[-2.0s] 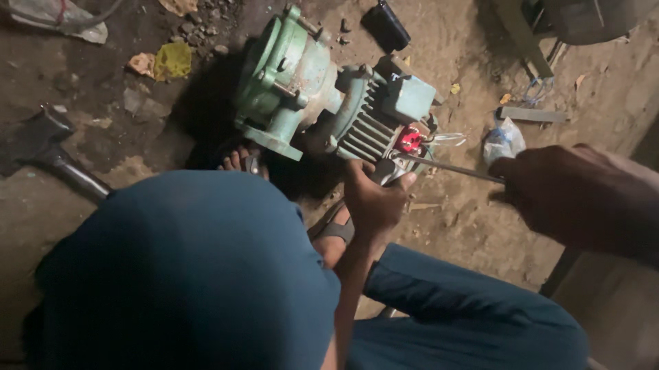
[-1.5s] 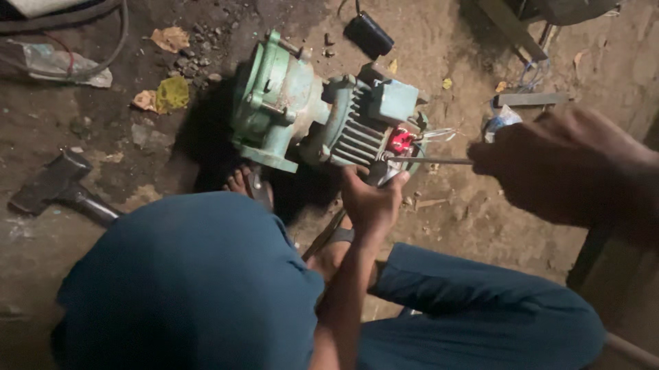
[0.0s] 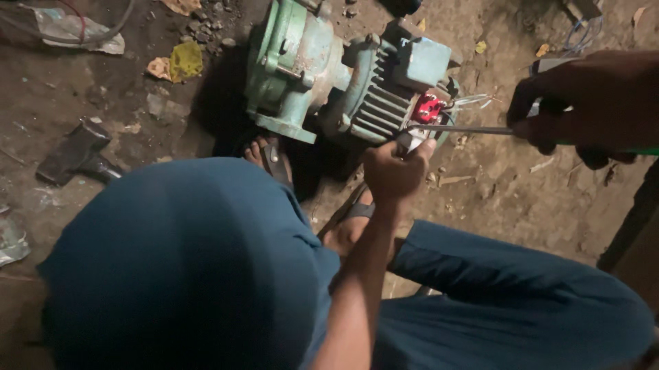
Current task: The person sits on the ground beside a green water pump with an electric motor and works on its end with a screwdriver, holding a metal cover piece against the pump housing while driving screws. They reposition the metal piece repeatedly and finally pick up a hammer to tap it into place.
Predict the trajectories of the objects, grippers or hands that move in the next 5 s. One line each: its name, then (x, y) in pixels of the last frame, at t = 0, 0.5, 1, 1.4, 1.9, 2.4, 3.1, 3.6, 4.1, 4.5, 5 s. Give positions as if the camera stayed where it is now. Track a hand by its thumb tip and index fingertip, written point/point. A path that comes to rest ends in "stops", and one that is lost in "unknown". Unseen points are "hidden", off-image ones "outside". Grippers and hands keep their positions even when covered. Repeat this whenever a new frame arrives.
green-handled screwdriver: (515, 132) (510, 137) (516, 138) (522, 145) (525, 135) (516, 144) (522, 144) (525, 144) (514, 129) (512, 133) (505, 121)
left hand: (442, 119)/(423, 132) (446, 123)/(428, 138) (446, 128)/(421, 132) (446, 130)/(426, 136) (444, 131)/(426, 134) (446, 132)/(421, 136) (444, 131)/(424, 138) (443, 131)/(415, 138) (437, 134)/(415, 138) (434, 141)/(405, 141) (429, 144)/(405, 131)
right hand: (520, 134)/(528, 127) (518, 146)/(523, 138) (532, 148)/(534, 138) (533, 151)/(539, 144) (544, 157)/(531, 134) (537, 175)/(518, 138) (561, 174)/(537, 142) (570, 176)/(539, 133) (545, 143)/(534, 120) (533, 141)/(522, 118) (516, 117)/(508, 105)

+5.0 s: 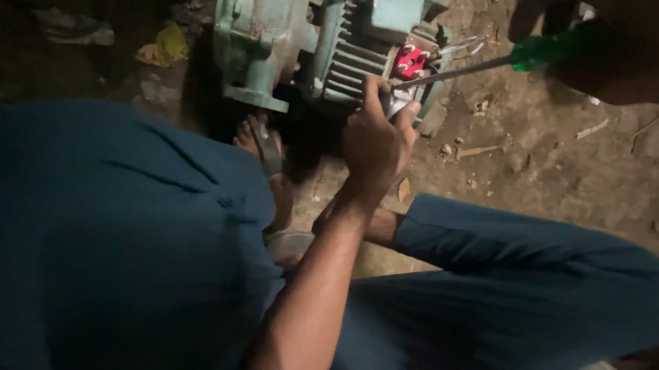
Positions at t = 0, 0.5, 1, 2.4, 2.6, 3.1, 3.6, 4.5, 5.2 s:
green-handled screwdriver: (502, 62) (484, 56) (482, 72) (492, 84) (492, 74) (496, 78) (491, 69) (513, 76) (533, 84)
left hand: (418, 101)/(391, 89) (416, 103)/(396, 83) (416, 101)/(398, 80) (413, 105)/(388, 74) (412, 105)/(385, 72) (419, 104)/(396, 72) stops
right hand: (516, 54)/(505, 41) (517, 55)/(508, 39) (521, 75)/(505, 52) (512, 92)/(523, 77) (509, 81)/(520, 70) (524, 99)/(524, 60) (505, 98)/(513, 52) (531, 76)/(531, 62) (573, 92)/(564, 74)

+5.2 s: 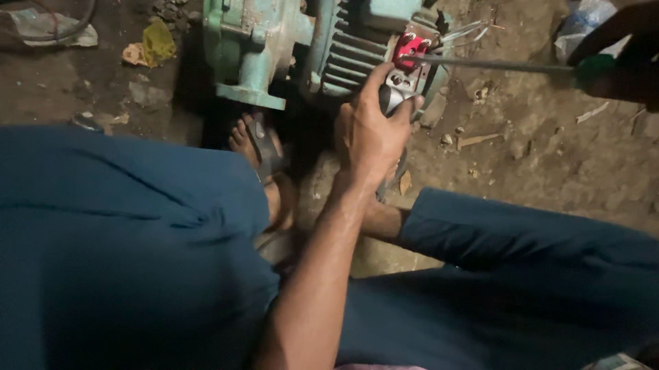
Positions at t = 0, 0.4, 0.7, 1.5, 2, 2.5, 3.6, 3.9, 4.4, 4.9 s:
green-handled screwdriver: (535, 68) (511, 75) (542, 98) (525, 99) (522, 92) (559, 51) (420, 112) stops
left hand: (419, 100)/(393, 65) (416, 101)/(388, 68) (416, 100)/(388, 65) (418, 99)/(390, 65) (416, 100)/(391, 65) (419, 100)/(391, 65) (397, 117)/(380, 61) (402, 117)/(381, 56) (410, 107)/(377, 59) (411, 107)/(374, 57)
right hand: (577, 74)/(568, 56) (561, 103)/(556, 86) (558, 100)/(544, 81) (566, 112)/(547, 95) (563, 105)/(542, 86) (559, 96)/(559, 74) (418, 78)/(402, 63) (415, 84)/(395, 74) (415, 81)/(392, 71) (409, 93)/(390, 74)

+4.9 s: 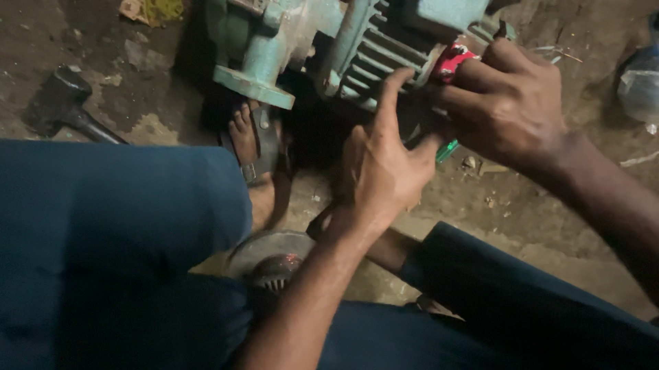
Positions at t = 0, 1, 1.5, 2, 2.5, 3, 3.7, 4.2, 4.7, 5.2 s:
left hand: (442, 134)/(410, 67) (444, 129)/(395, 98) (451, 129)/(392, 92) (449, 128)/(394, 90) (449, 131)/(393, 97) (451, 129)/(394, 113) (451, 132)/(395, 98) (453, 134)/(403, 124) stops
right hand: (442, 114)/(425, 89) (461, 115)/(440, 98) (453, 110)/(428, 89) (466, 108)/(428, 90) (463, 104)/(438, 82) (462, 113)/(434, 91) (448, 103)/(440, 89) (442, 107)/(437, 87) (463, 96)/(443, 77) (456, 106)/(439, 86)

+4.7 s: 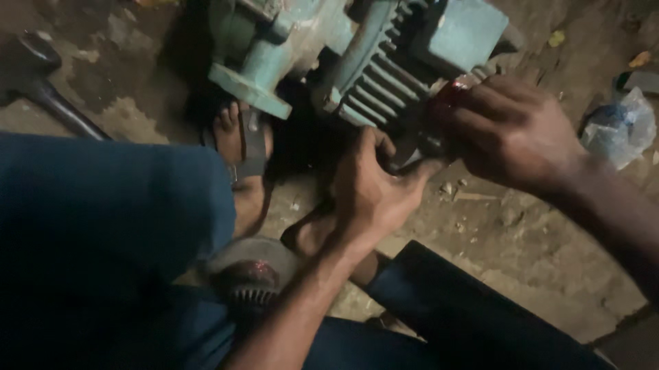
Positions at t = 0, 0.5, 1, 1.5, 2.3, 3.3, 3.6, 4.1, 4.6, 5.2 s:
curved silver metal bracket: (409, 152) (409, 152) (406, 155) (414, 154) (432, 174) (425, 202) (428, 193) (417, 167) (413, 159) (410, 158)
left hand: (438, 164)/(391, 153) (439, 167)/(392, 150) (431, 167)/(395, 145) (441, 164)/(405, 140) (457, 195)/(407, 153) (437, 236)/(409, 181) (449, 215)/(407, 175) (443, 178)/(397, 137) (439, 167)/(405, 144) (433, 167)/(398, 135)
right hand: (451, 132)/(436, 112) (443, 139)/(430, 119) (445, 138)/(429, 124) (454, 131)/(439, 119) (488, 152)/(484, 144) (472, 184)/(463, 163) (467, 164)/(455, 136) (445, 148)/(441, 130) (442, 145)/(436, 134) (436, 155)/(431, 125)

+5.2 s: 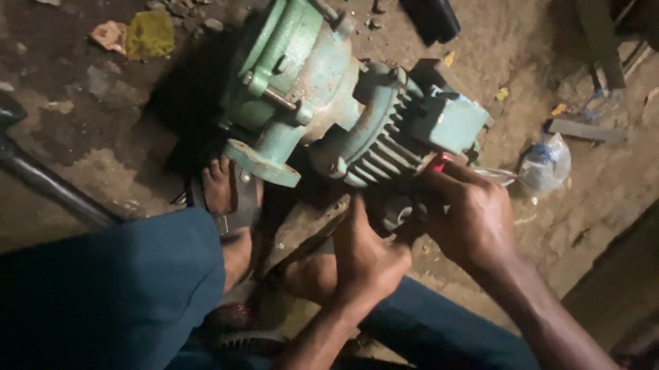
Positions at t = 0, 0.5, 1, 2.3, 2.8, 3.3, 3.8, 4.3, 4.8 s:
green-handled screwdriver: hidden hidden hidden hidden hidden hidden (434, 197) (429, 180) (593, 256)
curved silver metal bracket: (399, 214) (397, 212) (401, 213) (400, 211) (398, 211) (392, 212) (401, 206) (396, 204) (407, 202)
left hand: (419, 223)/(387, 192) (418, 226)/(388, 194) (419, 229)/(396, 198) (415, 229)/(391, 228) (412, 225)/(389, 222) (400, 225)/(382, 217) (409, 224)/(386, 231) (402, 219)/(381, 219) (415, 216)/(389, 232)
right hand: (421, 210)/(416, 185) (429, 207)/(416, 189) (444, 205)/(421, 190) (432, 203)/(417, 188) (427, 198)/(420, 190) (415, 204)/(422, 196) (479, 209)/(478, 203) (401, 184)/(420, 193) (538, 270)/(538, 246)

